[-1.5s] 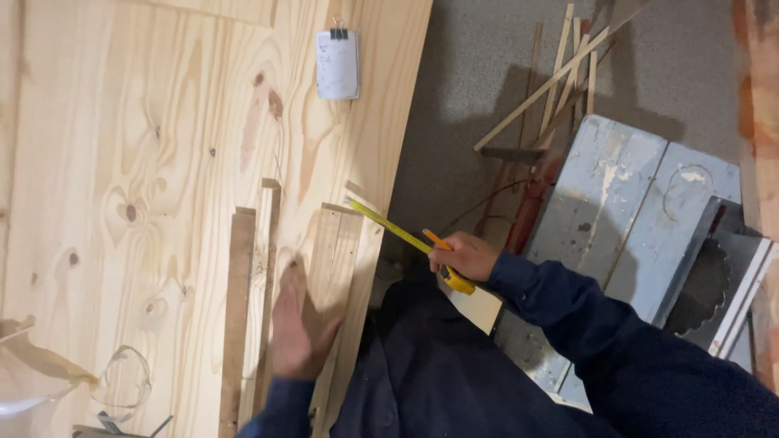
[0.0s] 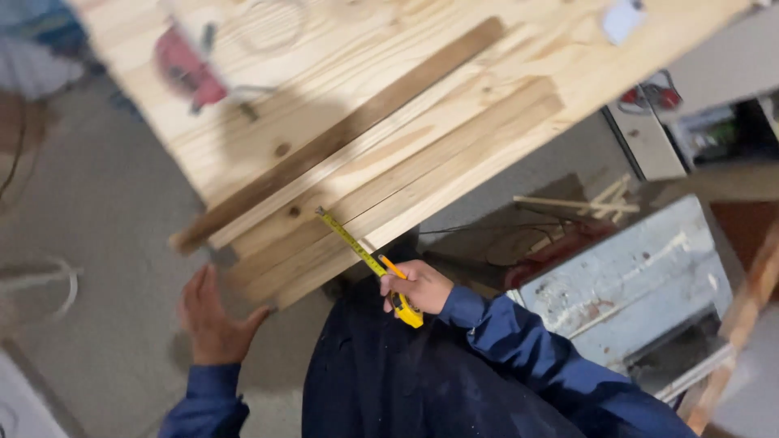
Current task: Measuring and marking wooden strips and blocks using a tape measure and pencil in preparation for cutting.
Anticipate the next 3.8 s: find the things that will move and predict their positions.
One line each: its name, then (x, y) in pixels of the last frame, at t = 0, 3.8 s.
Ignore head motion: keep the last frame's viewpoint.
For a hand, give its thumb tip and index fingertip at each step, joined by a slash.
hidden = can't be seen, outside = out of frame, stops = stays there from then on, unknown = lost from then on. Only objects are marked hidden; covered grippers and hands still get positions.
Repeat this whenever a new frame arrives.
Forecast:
yellow tape measure: (407, 311) (560, 126)
orange pencil: (394, 269) (587, 94)
left hand: (269, 310)/(210, 269) (259, 257)/(214, 239)
right hand: (382, 281)/(385, 295) (570, 94)/(559, 103)

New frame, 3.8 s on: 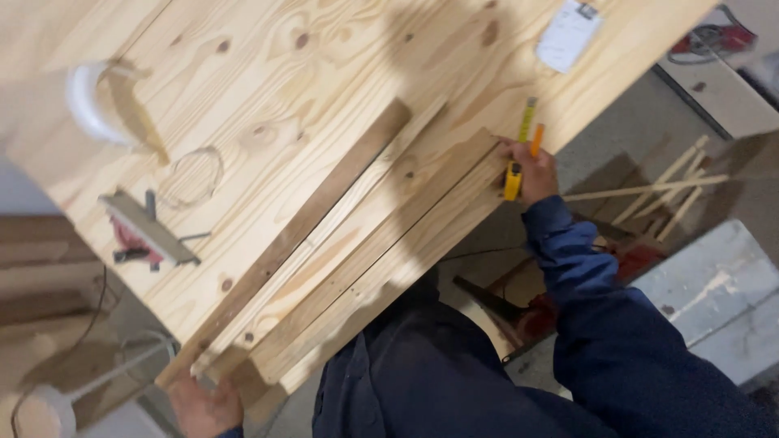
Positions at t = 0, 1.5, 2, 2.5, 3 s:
yellow tape measure: (512, 181) (384, 381) (469, 264) (494, 215) (483, 223)
orange pencil: (537, 140) (408, 350) (501, 236) (523, 183) (500, 186)
pale wooden strip: (365, 258) (348, 274) (377, 234) (377, 242) (370, 245)
pale wooden strip: (382, 274) (366, 294) (396, 250) (396, 258) (387, 262)
left hand: (226, 374)/(186, 367) (290, 338)/(281, 318) (337, 327)/(306, 281) (324, 343)/(292, 296) (311, 340)/(280, 308)
right hand: (515, 144)/(507, 154) (394, 345)/(382, 353) (491, 234)/(470, 235) (509, 179)/(496, 171) (490, 185)/(473, 178)

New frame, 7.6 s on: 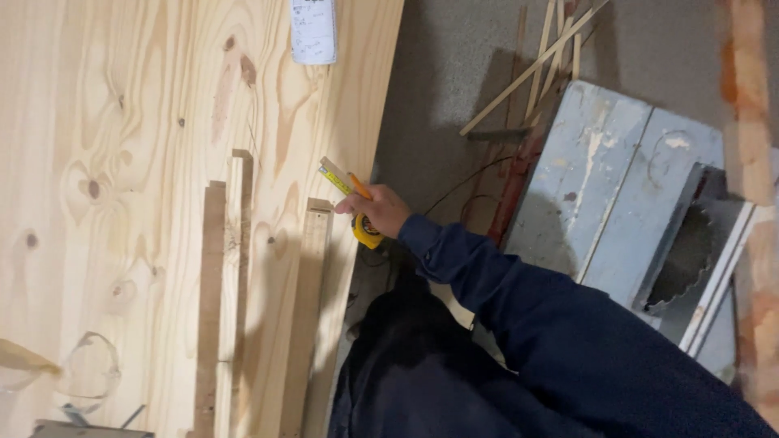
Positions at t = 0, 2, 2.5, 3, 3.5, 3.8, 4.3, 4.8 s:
yellow tape measure: (366, 231) (373, 245) (393, 280) (383, 266) (390, 267) (390, 268) (382, 267) (373, 271)
orange pencil: (360, 187) (369, 202) (373, 250) (356, 238) (367, 238) (366, 237) (357, 227) (348, 227)
pale wooden strip: (306, 328) (307, 325) (304, 311) (305, 321) (304, 319) (302, 314) (297, 317) (291, 316)
pale wooden strip: (314, 333) (319, 328) (322, 312) (324, 323) (322, 319) (320, 315) (314, 317) (307, 318)
right hand: (341, 204)/(346, 214) (356, 209)/(348, 223) (362, 255)/(355, 267) (346, 246)/(350, 256) (357, 247)/(361, 252) (356, 246)/(356, 252) (353, 245)/(339, 244) (343, 247)/(334, 238)

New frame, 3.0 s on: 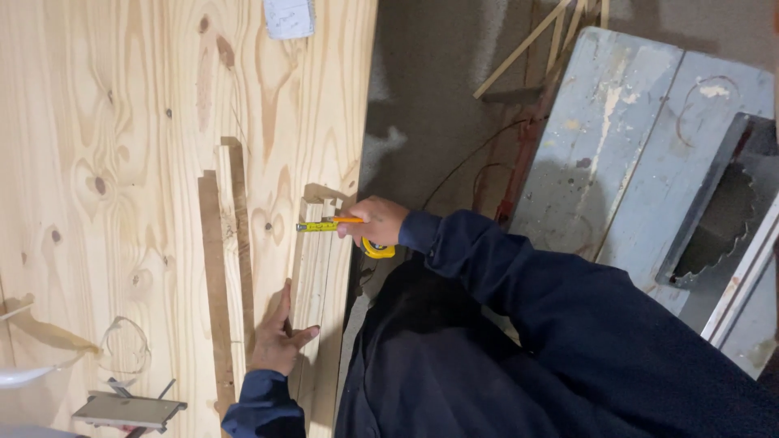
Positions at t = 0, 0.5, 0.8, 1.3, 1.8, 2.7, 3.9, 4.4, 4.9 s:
pale wooden strip: (302, 304) (301, 302) (298, 298) (294, 301) (287, 300) (291, 294) (289, 292) (285, 290) (284, 288)
pale wooden strip: (319, 307) (317, 303) (314, 299) (309, 301) (301, 302) (304, 297) (301, 295) (296, 292) (295, 289)
left hand: (317, 332)/(284, 280) (315, 330)/(292, 283) (312, 328)/(288, 294) (302, 323)/(283, 291) (319, 308)/(276, 287) (316, 307)/(287, 285) (315, 305)/(284, 285) (312, 303)/(286, 287) (308, 303)/(285, 290)
right hand: (337, 229)/(344, 238) (349, 229)/(355, 233) (347, 228)/(349, 234) (344, 228)/(332, 226) (333, 230)/(327, 221) (334, 234)/(329, 236) (334, 232)/(333, 230) (339, 231)/(334, 225) (344, 229)/(339, 215)

